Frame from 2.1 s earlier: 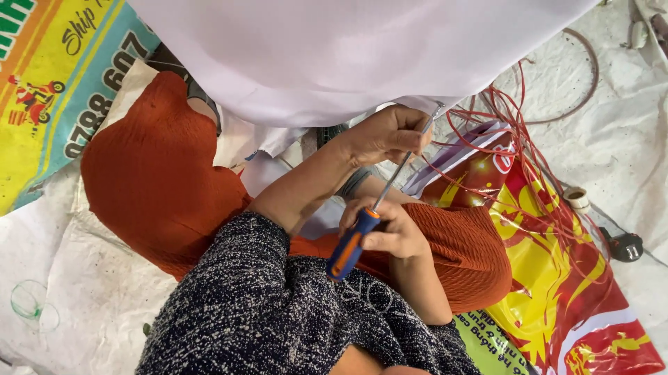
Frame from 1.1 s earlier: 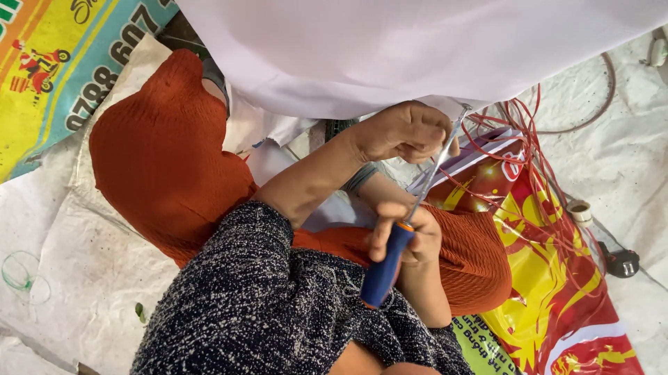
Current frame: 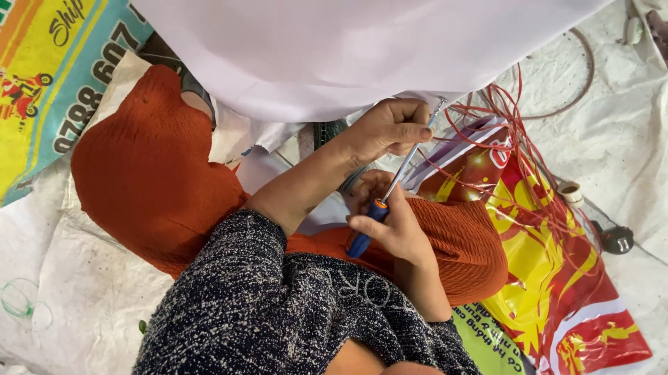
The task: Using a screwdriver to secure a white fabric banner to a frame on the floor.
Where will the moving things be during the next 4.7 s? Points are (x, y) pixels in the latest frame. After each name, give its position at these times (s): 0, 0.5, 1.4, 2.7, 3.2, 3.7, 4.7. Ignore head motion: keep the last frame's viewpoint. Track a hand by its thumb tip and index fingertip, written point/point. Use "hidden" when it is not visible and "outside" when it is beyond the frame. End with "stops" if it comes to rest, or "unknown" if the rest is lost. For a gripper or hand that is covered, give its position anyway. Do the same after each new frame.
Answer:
blue and orange screwdriver: (386, 198) (379, 190) (383, 200) (385, 190) (392, 205) (388, 184) (505, 175)
left hand: (429, 135)/(415, 137) (430, 116)/(422, 121) (427, 116)/(427, 127) (430, 120)/(413, 128) (422, 113)/(421, 121) (419, 118)/(408, 119) (437, 104)/(446, 112)
right hand: (349, 228)/(360, 179) (351, 208)/(351, 180) (366, 232)/(352, 181) (354, 220)/(372, 197) (383, 230)/(362, 196) (368, 199)/(370, 172) (503, 178)/(511, 160)

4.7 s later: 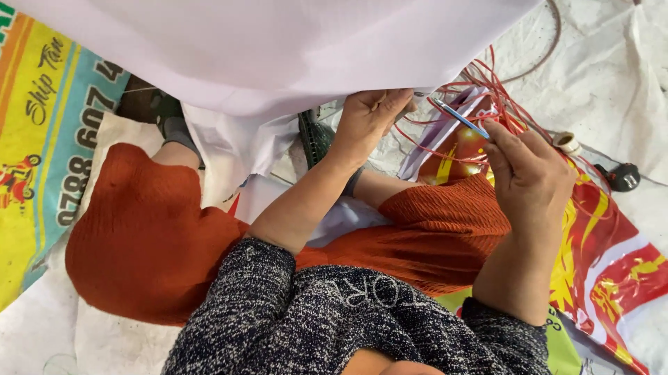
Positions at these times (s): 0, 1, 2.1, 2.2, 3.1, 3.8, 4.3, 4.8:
blue and orange screwdriver: (491, 139) (517, 137) (473, 188) (464, 193) (464, 197) (461, 186) (420, 188) (416, 182)
left hand: (403, 92)/(415, 96) (410, 105)/(417, 98) (412, 107)/(418, 116) (416, 111)/(421, 120) (393, 185)/(398, 189) (436, 244)/(417, 230) (404, 235)/(383, 221) (396, 235)/(375, 225)
right hand: (489, 141)/(491, 123) (541, 144)/(538, 109) (472, 201)/(465, 177) (463, 204)/(455, 178) (460, 198)/(454, 175) (464, 185)/(457, 160) (424, 181)/(418, 163) (417, 179)/(407, 160)

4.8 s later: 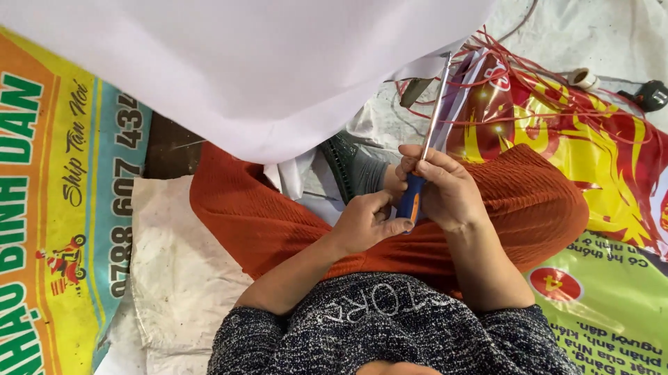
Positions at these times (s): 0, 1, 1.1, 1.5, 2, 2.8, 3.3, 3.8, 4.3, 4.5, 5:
blue and orange screwdriver: (420, 167) (421, 168) (421, 168) (422, 168) (421, 168) (427, 176) (426, 174) (429, 173) (431, 174) (432, 173) (425, 176)
left hand: (413, 226)/(390, 220) (415, 229)/(401, 220) (415, 229)/(402, 219) (415, 229)/(403, 219) (414, 229)/(402, 219) (432, 245)/(417, 244) (434, 250)/(414, 247) (436, 249)/(417, 246) (434, 254)/(412, 229) (440, 242)/(418, 223) (409, 230)/(424, 229)
right hand: (420, 163)/(406, 147) (419, 172)/(404, 154) (419, 172)/(405, 154) (419, 170)/(405, 153) (421, 169)/(403, 153) (427, 166)/(420, 172) (423, 168)/(428, 178) (426, 167)/(430, 177) (426, 167)/(434, 175) (427, 166)/(438, 171) (440, 199)/(406, 182)

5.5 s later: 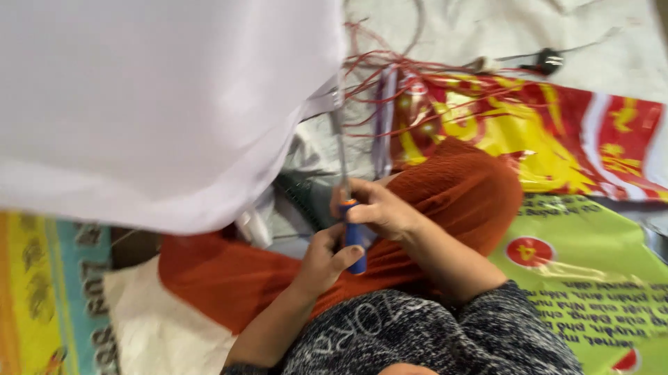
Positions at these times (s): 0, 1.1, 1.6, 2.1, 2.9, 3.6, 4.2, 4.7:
blue and orange screwdriver: (348, 196) (342, 198) (329, 196) (331, 181) (343, 186) (343, 191) stops
left hand: (358, 246)/(360, 248) (344, 253)/(362, 245) (346, 244)/(346, 247) (348, 223)/(343, 217) (346, 222)/(360, 235) (347, 223)/(338, 253) (350, 226)/(347, 253) (352, 224)/(341, 255)
right hand: (347, 214)/(338, 203) (353, 208)/(328, 191) (342, 207)/(315, 193) (318, 206)/(323, 184) (349, 201)/(331, 178) (349, 207)/(337, 185) (352, 207)/(341, 184) (354, 206)/(342, 183)

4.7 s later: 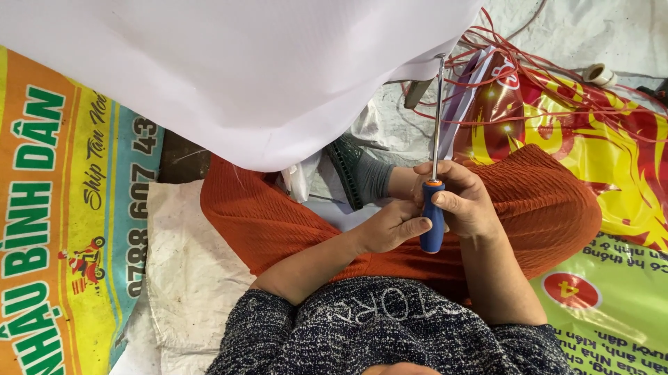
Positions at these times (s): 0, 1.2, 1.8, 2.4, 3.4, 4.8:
left hand: (436, 215)/(408, 241) (434, 215)/(408, 244) (436, 217)/(407, 243) (439, 248)/(421, 243) (422, 248)/(428, 240) (415, 239)/(423, 241)
right hand: (429, 196)/(422, 168) (430, 197)/(420, 171) (431, 195)/(422, 171) (423, 194)/(428, 173) (440, 204)/(422, 187) (430, 202)/(413, 181)

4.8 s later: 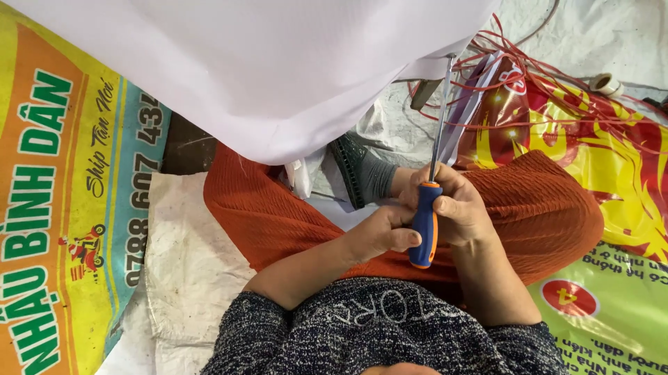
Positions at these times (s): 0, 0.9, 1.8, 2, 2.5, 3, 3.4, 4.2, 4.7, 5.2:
blue and orange screwdriver: (431, 178) (426, 178) (427, 175) (423, 175) (428, 176) (421, 173) (421, 174) (425, 174) (422, 171) (416, 168)
left hand: (419, 237)/(427, 239) (400, 245)/(441, 244) (410, 223)/(399, 243) (411, 251)/(408, 243) (419, 244)/(412, 241) (420, 238)/(410, 228) (416, 240)/(410, 231) (420, 243)/(409, 236) (426, 234)/(403, 236) (412, 228)/(395, 220)
right hand: (435, 201)/(419, 179) (429, 196)/(414, 172) (436, 192)/(424, 155) (440, 190)/(419, 151) (439, 183)/(427, 155) (424, 188)/(424, 164) (436, 176)/(422, 150) (440, 174)/(428, 151) (431, 174)/(417, 150) (420, 186)/(412, 156)

